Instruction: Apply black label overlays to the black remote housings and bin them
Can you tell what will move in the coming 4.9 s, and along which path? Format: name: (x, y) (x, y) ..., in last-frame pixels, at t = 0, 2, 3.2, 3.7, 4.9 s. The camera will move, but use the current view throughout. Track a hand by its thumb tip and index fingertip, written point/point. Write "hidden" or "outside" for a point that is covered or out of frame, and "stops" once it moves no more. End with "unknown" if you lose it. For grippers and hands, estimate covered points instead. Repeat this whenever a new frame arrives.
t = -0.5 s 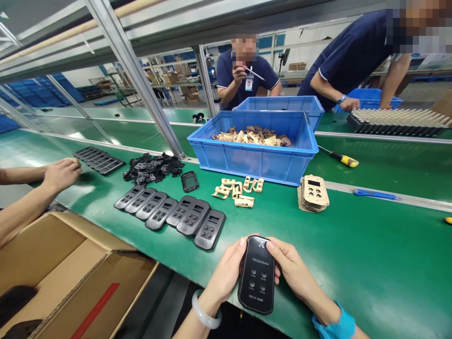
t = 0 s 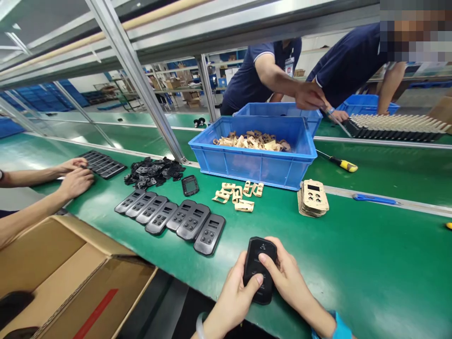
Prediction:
black remote housing with label: (259, 269) (394, 252) stops
black remote housing: (210, 234) (210, 234) (210, 234) (225, 239) (260, 263)
black label overlay: (314, 195) (258, 249) (334, 218) (295, 237) (266, 261)
tan backing paper: hidden hidden (244, 224) (234, 211) (234, 211)
right hand: (261, 253)/(260, 245) (277, 232)/(267, 223) (358, 214)/(338, 204) (312, 230)/(294, 215) (275, 243)/(271, 231)

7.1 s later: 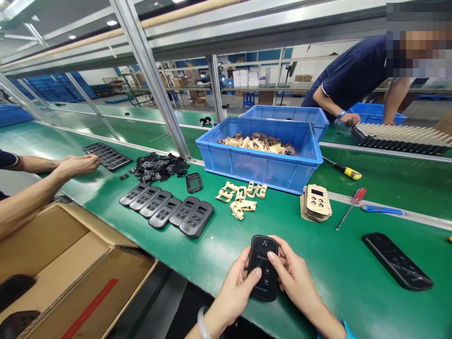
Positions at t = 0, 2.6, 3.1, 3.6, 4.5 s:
black remote housing: (263, 267) hidden (274, 225) (372, 242) (346, 246)
black label overlay: (264, 266) hidden (270, 223) (371, 241) (346, 246)
left hand: (262, 268)/(259, 244) (202, 247)/(211, 229) (249, 281)/(254, 257) unknown

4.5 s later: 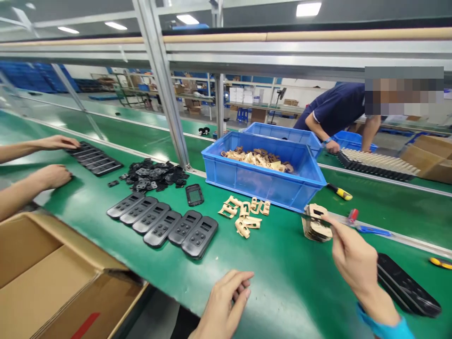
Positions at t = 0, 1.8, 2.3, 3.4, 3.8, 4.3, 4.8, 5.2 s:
black remote housing: (200, 236) (206, 231) (246, 266) (257, 281) (258, 278) (266, 284) (266, 282) (268, 285)
black label overlay: (318, 218) (305, 249) (306, 267) (281, 267) (275, 268) (263, 283) stops
left hand: (249, 289)/(256, 278) (207, 243)/(197, 213) (245, 265)/(244, 244) (256, 274)/(254, 261) (250, 271)/(252, 260) (254, 275)/(258, 262) (260, 280)/(259, 262) (260, 281)/(259, 261)
right hand: (331, 231)/(318, 219) (315, 247)/(298, 232) (329, 252)/(297, 234) (290, 253)/(285, 238) (284, 256)/(282, 239) (272, 269)/(266, 248) (270, 271)/(267, 249) (271, 269)/(266, 251)

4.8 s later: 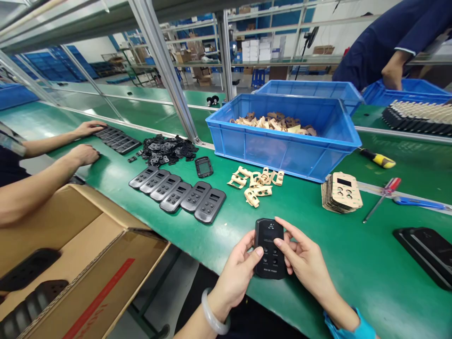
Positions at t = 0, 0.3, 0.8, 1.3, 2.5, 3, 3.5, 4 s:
black remote housing: (269, 249) (272, 251) (272, 245) (271, 246) hidden hidden hidden outside
black label overlay: hidden (347, 189) (347, 189) (347, 189) hidden hidden (271, 261) (335, 225)
left hand: (265, 246)/(265, 230) (264, 246)/(266, 229) (272, 250)/(268, 225) (274, 251)/(270, 232) unknown

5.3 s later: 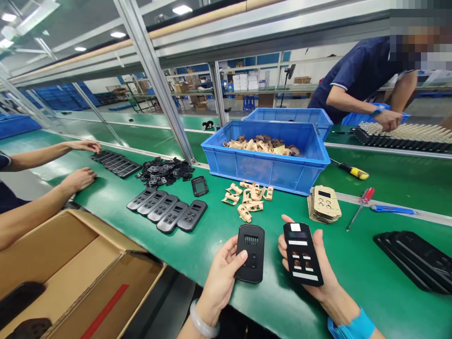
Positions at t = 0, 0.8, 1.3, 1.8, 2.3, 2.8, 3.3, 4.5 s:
black remote housing: (250, 252) (266, 262) (267, 263) (268, 263) (271, 256) (395, 236) (438, 256) (438, 256)
black label overlay: (302, 253) (266, 260) (268, 261) (269, 261) (273, 255) (395, 235) (438, 256) (438, 256)
left hand: (247, 249)/(247, 234) (254, 252)/(260, 244) (264, 261)/(264, 245) (267, 266)/(263, 241) (278, 287)/(256, 240) (226, 249)/(228, 230) (219, 241)/(220, 243) (247, 148)/(247, 151)
right hand: (316, 227)/(285, 217) (273, 248)/(267, 231) (272, 249)/(270, 230) (274, 249)/(272, 238) (276, 242)/(276, 238) (386, 244)/(390, 218) (335, 228)/(332, 214) (312, 247)/(303, 239)

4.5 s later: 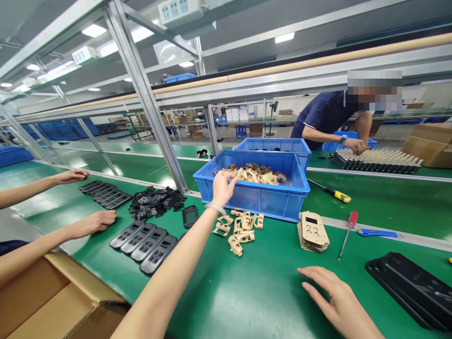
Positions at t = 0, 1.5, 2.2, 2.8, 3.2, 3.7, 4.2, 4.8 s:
black remote housing: (159, 254) (159, 254) (159, 254) (195, 265) (236, 294) (259, 305) (263, 307) (266, 309)
black label overlay: (313, 228) (264, 286) (373, 252) (314, 276) (307, 297) (280, 300) (269, 311) (271, 314)
tan backing paper: hidden hidden (249, 280) (236, 245) stops
left hand: (236, 180)/(236, 181) (253, 285)/(245, 295) (248, 272)/(244, 276) (193, 277)/(195, 253) (238, 291)/(236, 266) (253, 295)/(258, 283) (256, 296)/(260, 283) (262, 305)/(262, 282)
right hand: (305, 283)/(297, 274) (272, 300)/(269, 260) (396, 252)/(356, 239) (335, 269)/(301, 252) (325, 278)/(290, 253) (283, 278)/(277, 263) (275, 290)/(270, 274) (274, 290)/(270, 271)

